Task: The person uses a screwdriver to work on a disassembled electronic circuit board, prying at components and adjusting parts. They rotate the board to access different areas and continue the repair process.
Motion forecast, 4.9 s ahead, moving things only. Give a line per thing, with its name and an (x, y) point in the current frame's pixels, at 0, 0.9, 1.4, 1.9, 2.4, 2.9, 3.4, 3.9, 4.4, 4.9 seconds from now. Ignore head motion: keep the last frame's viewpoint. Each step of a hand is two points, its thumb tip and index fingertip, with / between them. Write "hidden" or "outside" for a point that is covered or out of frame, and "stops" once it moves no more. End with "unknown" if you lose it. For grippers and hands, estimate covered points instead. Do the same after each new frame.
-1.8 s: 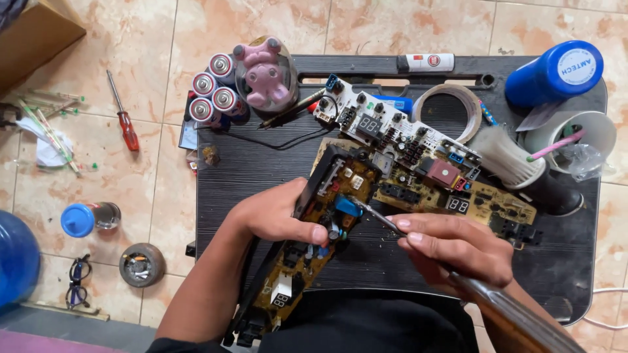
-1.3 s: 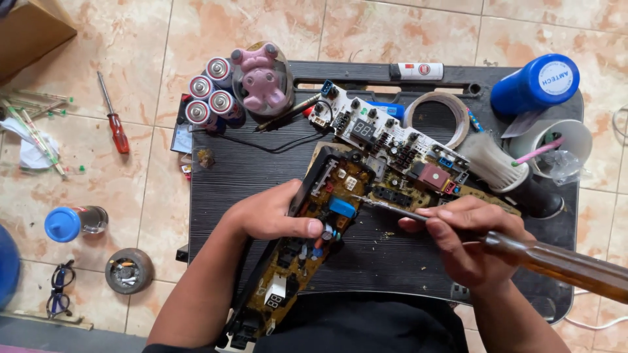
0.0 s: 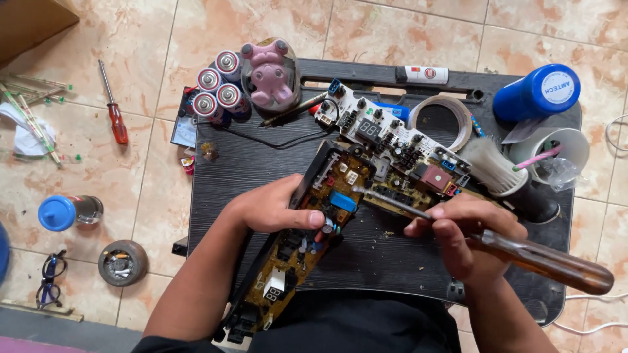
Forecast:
large amber-handled screwdriver: (483, 239) (482, 236) (476, 242) (471, 246) (471, 253) (494, 256) (486, 242) (477, 229) stops
left hand: (325, 220)/(324, 230) (323, 220)/(323, 228) (329, 226)/(319, 234) (324, 238)/(336, 214) (321, 234)/(323, 242) (319, 236)/(323, 237) (320, 235)/(323, 234) (323, 235)/(323, 234) (318, 236)/(322, 239) (335, 234)/(326, 239)
right hand: (438, 221)/(436, 215) (433, 212)/(430, 211) (426, 221)/(424, 217) (420, 224)/(416, 223) (417, 232)/(414, 226) (442, 231)/(436, 227) (430, 226)/(427, 222) (429, 215)/(422, 213) (423, 212)/(411, 208) (429, 213)/(417, 209)

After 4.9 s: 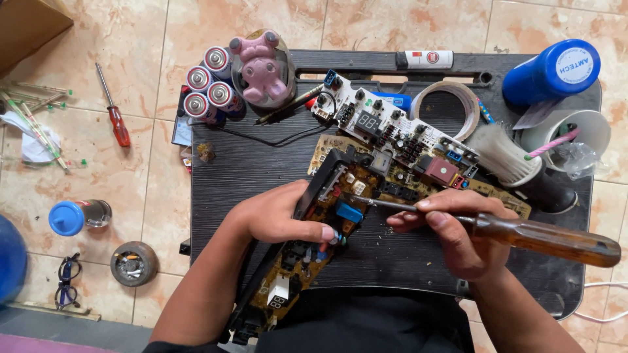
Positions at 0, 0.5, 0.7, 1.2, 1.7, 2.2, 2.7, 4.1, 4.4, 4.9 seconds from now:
large amber-handled screwdriver: (481, 225) (510, 222) (525, 217) (516, 215) (493, 201) (484, 191) (480, 201) (476, 242) (491, 232) (518, 216)
left hand: (335, 235)/(327, 240) (334, 234)/(322, 244) (332, 235)/(323, 243) (324, 236)/(326, 226) (314, 236)/(325, 224) (312, 236)/(331, 214) (308, 237)/(336, 197) (331, 240)/(327, 228) (334, 232)/(327, 239) (315, 201)/(323, 230)
right hand: (432, 211)/(420, 207) (468, 215)/(455, 206) (492, 214)/(480, 203) (470, 213)/(458, 202) (450, 195)/(442, 196) (446, 188)/(435, 194) (434, 193)/(425, 202) (428, 229)/(426, 223) (447, 222)/(438, 216) (503, 215)/(481, 201)

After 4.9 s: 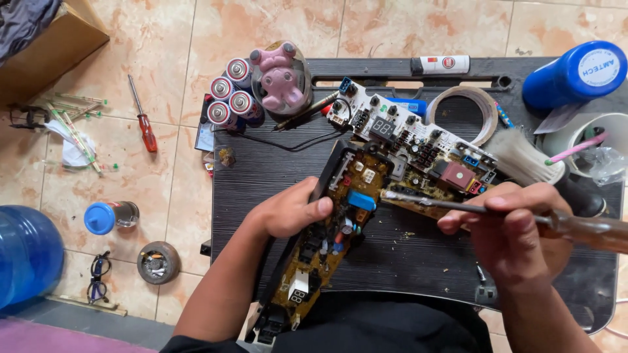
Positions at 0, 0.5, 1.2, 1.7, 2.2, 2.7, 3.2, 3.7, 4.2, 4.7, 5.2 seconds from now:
brown circuit board in black housing: (322, 241) (314, 242) (315, 243) (313, 246) (312, 250) (314, 249) (317, 247) stops
large amber-handled screwdriver: (535, 220) (500, 240) (499, 250) (484, 242) (473, 234) (469, 222) (483, 209) (502, 205) (509, 249) (471, 249) (512, 228)
left hand: (330, 202)/(338, 232) (328, 188)/(319, 218) (333, 186)/(309, 200) (338, 185)/(315, 201) (332, 174)/(353, 171) (333, 179)/(348, 163) (337, 176)/(348, 162) (337, 178)/(351, 164) (327, 162)/(347, 162) (326, 161)/(344, 159) (328, 163)/(343, 157)
right hand: (518, 218)/(496, 204) (451, 223)/(442, 212) (451, 227)/(441, 217) (432, 221)/(427, 217) (418, 220)/(413, 213) (414, 216)/(408, 209) (436, 208)/(423, 202) (490, 202)/(470, 200) (470, 225)/(463, 217) (427, 220)/(423, 213) (474, 207)/(464, 200)

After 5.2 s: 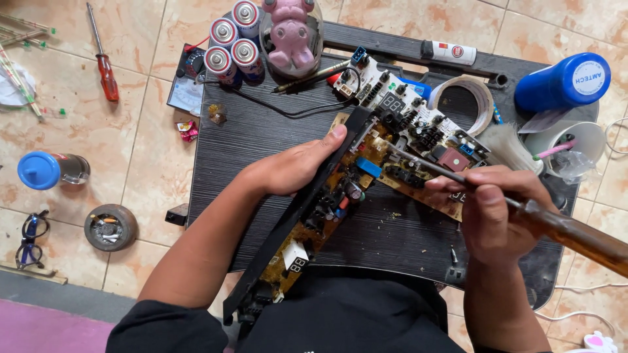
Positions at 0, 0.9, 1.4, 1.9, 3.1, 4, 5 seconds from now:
brown circuit board in black housing: (316, 214) (269, 153) (299, 150) (344, 180) (266, 121) (262, 202) (313, 214)
large amber-handled screwdriver: (520, 208) (527, 235) (441, 234) (519, 204) (468, 294) (405, 252) (412, 249)
left hand: (341, 130)/(346, 129) (214, 48)/(313, 64) (165, 143)/(211, 79) (223, 133)/(263, 127) (233, 192)/(261, 134) (268, 247)/(289, 212) (278, 232)/(246, 187)
right hand: (488, 186)/(474, 179) (503, 215)/(493, 200) (372, 275)/(428, 205) (450, 254)/(494, 191) (432, 275)/(434, 256) (359, 294)/(388, 249) (374, 286)/(400, 259)

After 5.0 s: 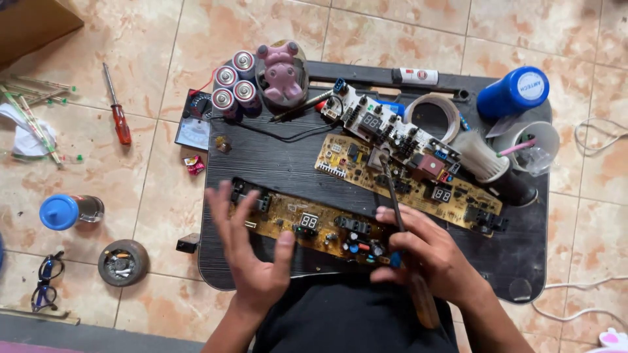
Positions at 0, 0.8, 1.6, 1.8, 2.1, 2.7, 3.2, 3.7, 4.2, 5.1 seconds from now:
brown circuit board in black housing: (316, 226) (335, 230) stops
large amber-handled screwdriver: (404, 240) (430, 226) (408, 234) (456, 233) (505, 235) (516, 175) (531, 180) (470, 211) (476, 216) (478, 217)
white lighter with red logo: (415, 76) (415, 76) (415, 76) (415, 76) (415, 76) (418, 77) (411, 95) (368, 177) (364, 179) (301, 139)
left hand: (288, 233)/(258, 197) (324, 201)/(313, 178) (328, 197)/(321, 178) (361, 202)/(360, 185) (410, 193)/(406, 172) (424, 88)/(424, 72) (420, 100)/(414, 82) (363, 203)/(368, 181) (355, 197)/(364, 184) (294, 163)/(296, 131)
right hand: (376, 278)/(395, 250) (420, 240)/(410, 199) (399, 250)/(383, 215) (461, 244)/(432, 215) (499, 234)/(471, 213) (497, 165)/(482, 157) (526, 187)/(506, 169) (462, 209)/(457, 202) (463, 208)/(462, 202) (470, 211)/(466, 207)

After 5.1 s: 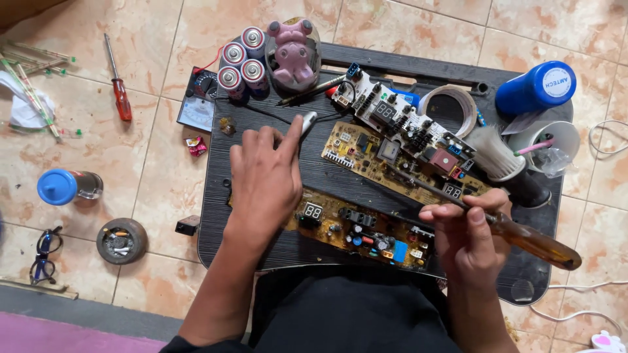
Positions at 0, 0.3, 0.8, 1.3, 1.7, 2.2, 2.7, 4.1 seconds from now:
large amber-handled screwdriver: (483, 217) (479, 216) (487, 217) (482, 216) (436, 210) (457, 193) (452, 194) (440, 209)
small amber resin lump: (227, 126) (227, 126) (227, 126) (227, 126) (227, 126) (227, 126) (227, 126) (296, 166)
left hand: (295, 150)/(299, 117) (384, 196)/(376, 150) (380, 193)/(378, 189) (367, 190)/(368, 191) (305, 190)/(306, 194) (192, 137)/(193, 121) (193, 142)/(189, 113) (261, 172)/(262, 160)
right hand: (475, 210)/(471, 205) (469, 211)/(463, 208) (476, 214)/(470, 210) (474, 217)/(464, 211) (427, 212)/(420, 205) (451, 190)/(443, 183) (446, 191)/(436, 186) (429, 215)/(433, 196)

